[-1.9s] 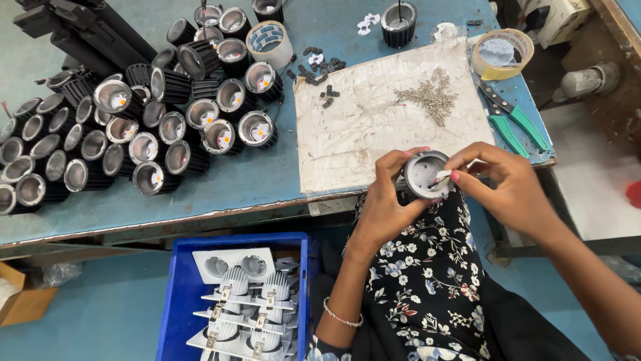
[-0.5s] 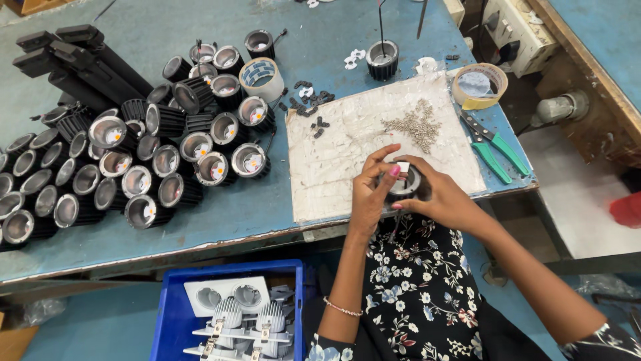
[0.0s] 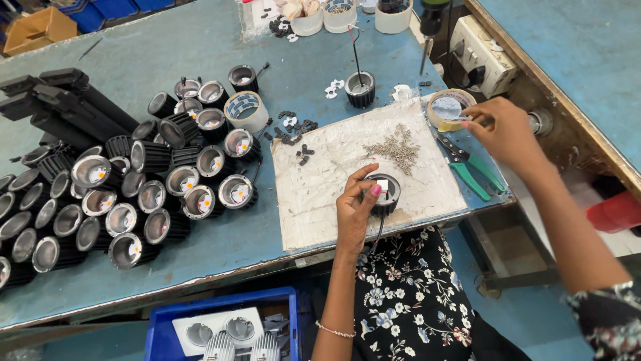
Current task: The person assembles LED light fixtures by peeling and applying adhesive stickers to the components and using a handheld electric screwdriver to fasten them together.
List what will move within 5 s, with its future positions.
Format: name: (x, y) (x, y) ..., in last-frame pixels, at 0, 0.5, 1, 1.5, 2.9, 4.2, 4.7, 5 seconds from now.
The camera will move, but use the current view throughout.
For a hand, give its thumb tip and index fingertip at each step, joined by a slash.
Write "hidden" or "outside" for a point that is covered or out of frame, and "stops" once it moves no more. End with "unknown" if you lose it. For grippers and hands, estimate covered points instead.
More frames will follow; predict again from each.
thin metal paste spatula: (458, 119) (456, 109) (458, 106) (460, 104) (450, 110) (388, 194) (397, 182) (394, 181)
right hand: (462, 126)/(464, 111) (467, 105)/(467, 100) (474, 109)/(461, 106) (473, 95)/(472, 95) (467, 103)/(462, 104) (415, 209)/(401, 195) (421, 182)/(411, 170) (418, 179)/(410, 169)

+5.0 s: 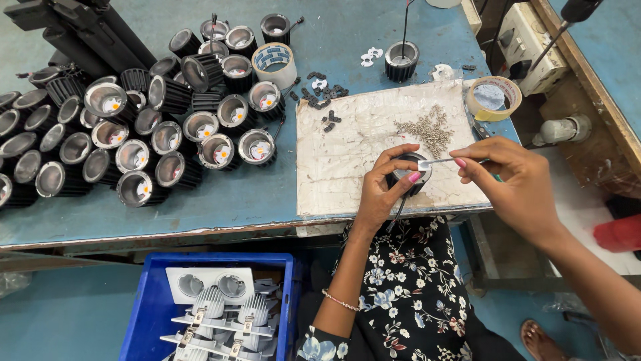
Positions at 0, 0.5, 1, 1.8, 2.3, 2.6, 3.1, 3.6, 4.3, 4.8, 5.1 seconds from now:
black finned light housing with silver rim: (410, 172) (409, 173) (411, 173) (410, 172) (410, 171) (412, 171) (416, 173) (414, 174) (422, 190) (421, 203) (418, 200)
small square white LED chip: (424, 165) (424, 167) (425, 166) (425, 166) (425, 165) (424, 165) (424, 171) (421, 172) (433, 198) (424, 206) (422, 204)
thin metal paste spatula: (443, 160) (436, 178) (440, 159) (440, 173) (439, 177) (449, 154) (500, 99) (495, 110) stops
left hand: (418, 177)/(419, 171) (418, 177)/(421, 170) (419, 178)/(422, 172) (416, 174)/(420, 170) (416, 171)/(419, 169) (415, 174)/(419, 171) (417, 176)/(419, 178) (413, 177)/(418, 177) (438, 211)/(406, 172) (429, 228)/(412, 197) (425, 225)/(413, 199)
right hand: (464, 163)/(456, 151) (460, 191)/(447, 182) (458, 161)/(453, 151) (464, 191)/(456, 180) (460, 190)/(455, 181) (474, 159)/(468, 151) (507, 96)/(509, 93) (435, 182)/(426, 176) (445, 203)/(439, 199) (432, 209)/(434, 208) (425, 200)/(430, 201)

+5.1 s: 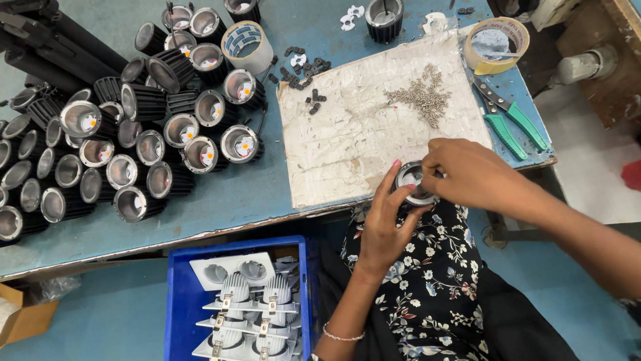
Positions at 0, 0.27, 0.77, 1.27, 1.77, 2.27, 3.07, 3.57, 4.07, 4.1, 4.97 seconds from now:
black finned light housing with silver rim: (418, 183) (416, 182) (419, 185) (420, 186) (427, 188) (428, 190) (429, 191) (425, 187) (426, 184) (427, 184) (420, 179)
white plastic LED holder: (348, 22) (348, 22) (348, 22) (348, 22) (348, 22) (348, 22) (348, 22) (348, 22) (368, 67) (369, 70) (419, 179)
left hand: (429, 208)/(411, 184) (428, 206)/(413, 182) (430, 208)/(411, 179) (430, 208)/(412, 180) (435, 215)/(420, 181) (440, 213)/(420, 189) (434, 214)/(422, 198) (432, 215)/(417, 191) (429, 211)/(409, 166) (429, 211)/(408, 166) (427, 206)/(396, 163)
right hand: (426, 181)/(432, 181) (424, 176)/(431, 176) (432, 180)/(434, 181) (435, 188)/(435, 186) (443, 195)/(430, 178) (453, 197)/(434, 182) (461, 207)/(443, 188) (440, 165)/(428, 154) (353, 37)/(349, 35) (354, 37)/(349, 34) (427, 194)/(407, 169)

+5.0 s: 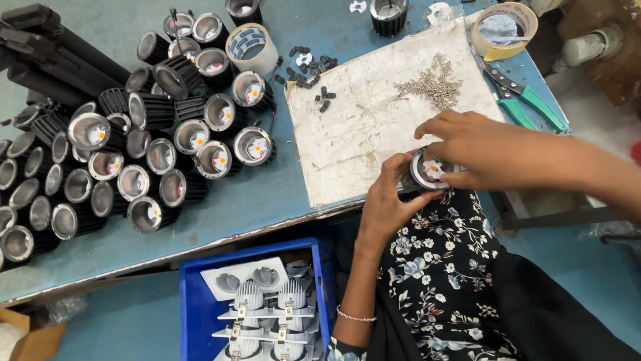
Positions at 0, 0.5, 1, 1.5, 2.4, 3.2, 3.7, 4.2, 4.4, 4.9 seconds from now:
left hand: (440, 195)/(406, 155) (436, 193)/(407, 156) (438, 194)/(409, 153) (437, 193)/(410, 153) (435, 198)/(432, 170) (435, 198)/(430, 167) (441, 201)/(431, 167) (441, 201)/(431, 171) (438, 200)/(430, 172) (435, 200)/(429, 176)
right hand: (442, 183)/(419, 160) (451, 168)/(429, 157) (437, 176)/(421, 163) (439, 177)/(431, 167) (466, 174)/(448, 162) (477, 157)/(461, 149) (460, 142)/(448, 137) stops

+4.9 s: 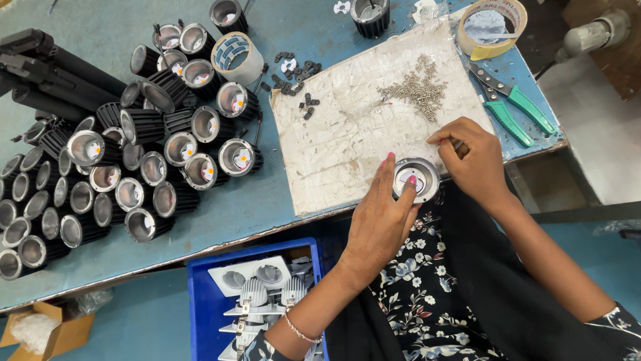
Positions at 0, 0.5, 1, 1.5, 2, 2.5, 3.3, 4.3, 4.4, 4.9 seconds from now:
right hand: (443, 142)/(433, 140) (419, 125)/(411, 117) (313, 123)/(307, 121) (308, 123)/(309, 122) (321, 110)/(325, 102) (466, 23)/(467, 18) outside (489, 9)/outside (494, 15)/(507, 5) (458, 24)/(481, 16)

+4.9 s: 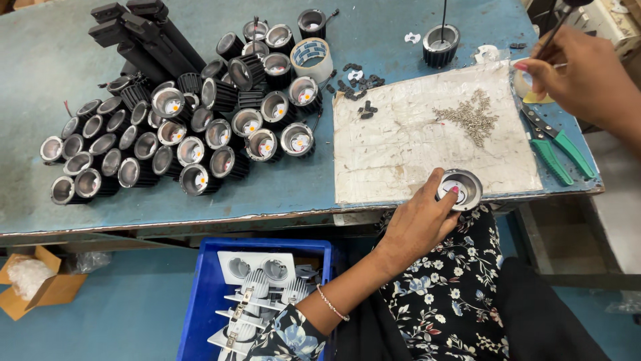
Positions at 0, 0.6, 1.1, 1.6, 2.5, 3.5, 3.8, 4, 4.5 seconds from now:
green electric screwdriver: (575, 3) outside outside outside outside outside (568, 22) (566, 62) (510, 72)
right hand: (522, 71)/(543, 69) (503, 75)/(525, 68) (513, 78)/(515, 76) (514, 73)/(521, 72) (517, 76)/(536, 74) outside outside/(598, 21) outside/(579, 74) (600, 83)/(536, 83)

